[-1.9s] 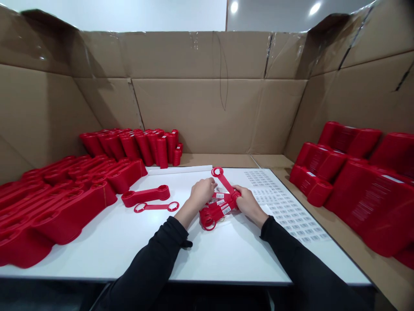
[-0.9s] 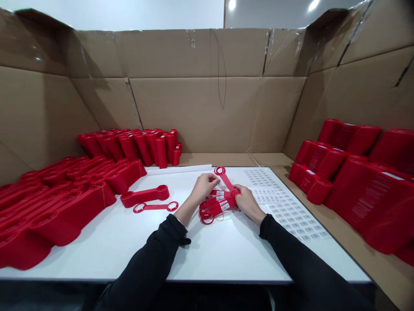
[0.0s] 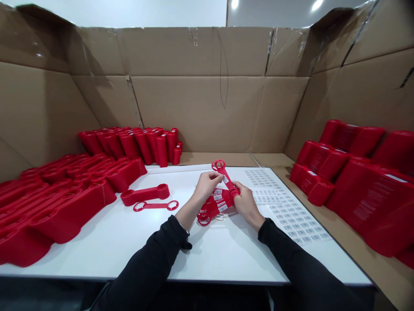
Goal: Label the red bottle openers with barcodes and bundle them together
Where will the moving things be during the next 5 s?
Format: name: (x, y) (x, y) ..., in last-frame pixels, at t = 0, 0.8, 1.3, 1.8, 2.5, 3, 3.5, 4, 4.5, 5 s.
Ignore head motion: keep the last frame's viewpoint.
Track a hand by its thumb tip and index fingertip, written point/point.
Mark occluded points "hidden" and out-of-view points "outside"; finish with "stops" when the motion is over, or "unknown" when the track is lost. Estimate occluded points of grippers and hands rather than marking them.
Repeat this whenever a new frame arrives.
left hand: (224, 177)/(224, 181) (225, 179)/(225, 178) (221, 175)/(214, 163) (213, 167)/(211, 165) (211, 186)/(212, 188) (211, 194)/(214, 192) (218, 179)/(217, 183) (221, 180)/(220, 184) (223, 180)/(219, 174) (209, 168)/(206, 169)

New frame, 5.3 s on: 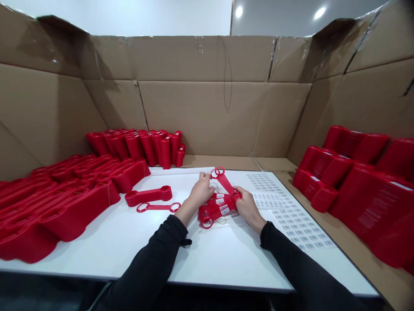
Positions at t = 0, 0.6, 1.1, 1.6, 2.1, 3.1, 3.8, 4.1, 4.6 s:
left hand: (210, 187)/(212, 179) (212, 194)/(215, 188) (218, 184)/(219, 187) (224, 181)/(224, 185) (225, 182)/(225, 185) (225, 179)/(218, 165) (207, 185)/(210, 179) (210, 191)/(213, 189) (212, 189)/(212, 190)

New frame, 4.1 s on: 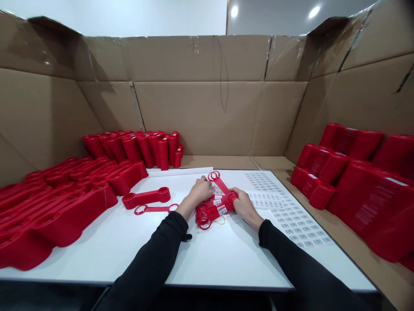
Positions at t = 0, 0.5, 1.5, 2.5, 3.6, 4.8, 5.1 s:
left hand: (209, 191)/(211, 189) (210, 189)/(211, 190) (219, 183)/(220, 187) (221, 179)/(218, 170) (204, 190)/(209, 190) (219, 184)/(219, 188) (218, 184)/(219, 188)

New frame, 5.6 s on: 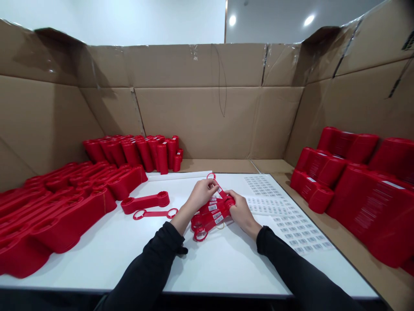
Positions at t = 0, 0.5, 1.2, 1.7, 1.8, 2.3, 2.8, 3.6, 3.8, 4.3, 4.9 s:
stack of red bottle openers: (214, 212) (214, 214) (205, 220) (208, 221) (208, 221) (208, 216) (201, 203) (211, 197) (208, 201) (211, 202) (218, 191)
left hand: (219, 186)/(218, 191) (218, 183)/(215, 170) (200, 209)/(196, 215) (203, 242)/(205, 223) (202, 240)/(200, 230) (208, 231)/(206, 223) (212, 200)/(211, 203) (208, 212)/(204, 180) (208, 211)/(206, 183) (209, 210)/(209, 189) (200, 195)/(199, 176)
right hand: (231, 207)/(220, 195) (233, 208)/(220, 194) (229, 215)/(220, 204) (231, 223)/(223, 217) (230, 229)/(221, 216) (222, 221)/(223, 226) (222, 204)/(219, 205) (220, 198)/(222, 198) (222, 207)/(221, 207) (221, 206)/(220, 205) (225, 196)/(224, 194)

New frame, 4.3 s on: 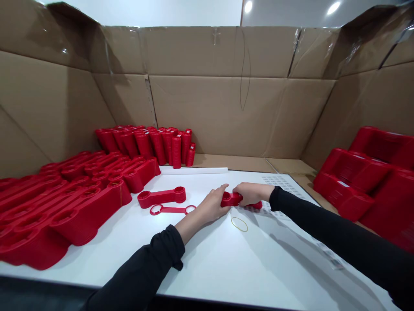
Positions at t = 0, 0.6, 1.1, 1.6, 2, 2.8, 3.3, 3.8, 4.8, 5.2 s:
stack of red bottle openers: (238, 200) (245, 188) (239, 178) (243, 179) stops
stack of red bottle openers: (162, 197) (162, 197) (166, 196) (169, 195) (198, 196) (206, 179) (237, 189) (248, 174) (230, 182) (230, 183)
left hand: (230, 208)/(229, 185) (221, 191)/(220, 172) unknown
right hand: (242, 205)/(240, 204) (248, 195)/(245, 192) (241, 184)/(237, 181) unknown

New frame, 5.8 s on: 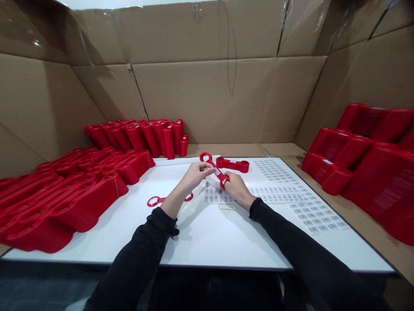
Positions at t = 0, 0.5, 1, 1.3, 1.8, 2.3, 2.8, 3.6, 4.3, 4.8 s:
stack of red bottle openers: (216, 171) (216, 171) (214, 169) (213, 171) (225, 166) (219, 175) (221, 173) (219, 172) (219, 171) (214, 175)
left hand: (217, 169)/(214, 173) (217, 169)/(214, 173) (217, 167)/(213, 166) (206, 158)/(200, 154) (206, 169)/(209, 173) (204, 181)/(206, 185) (210, 180)/(209, 184) (218, 170)/(216, 174) (219, 171)/(216, 171) (209, 161)/(201, 152)
right hand: (226, 184)/(222, 183) (226, 182)/(222, 183) (224, 182)/(220, 182) (224, 185)/(220, 185) (232, 177)/(226, 175) (230, 186)/(225, 185) (232, 184)/(226, 182) (227, 183)/(222, 181) (226, 181)/(222, 182) (222, 187)/(218, 185)

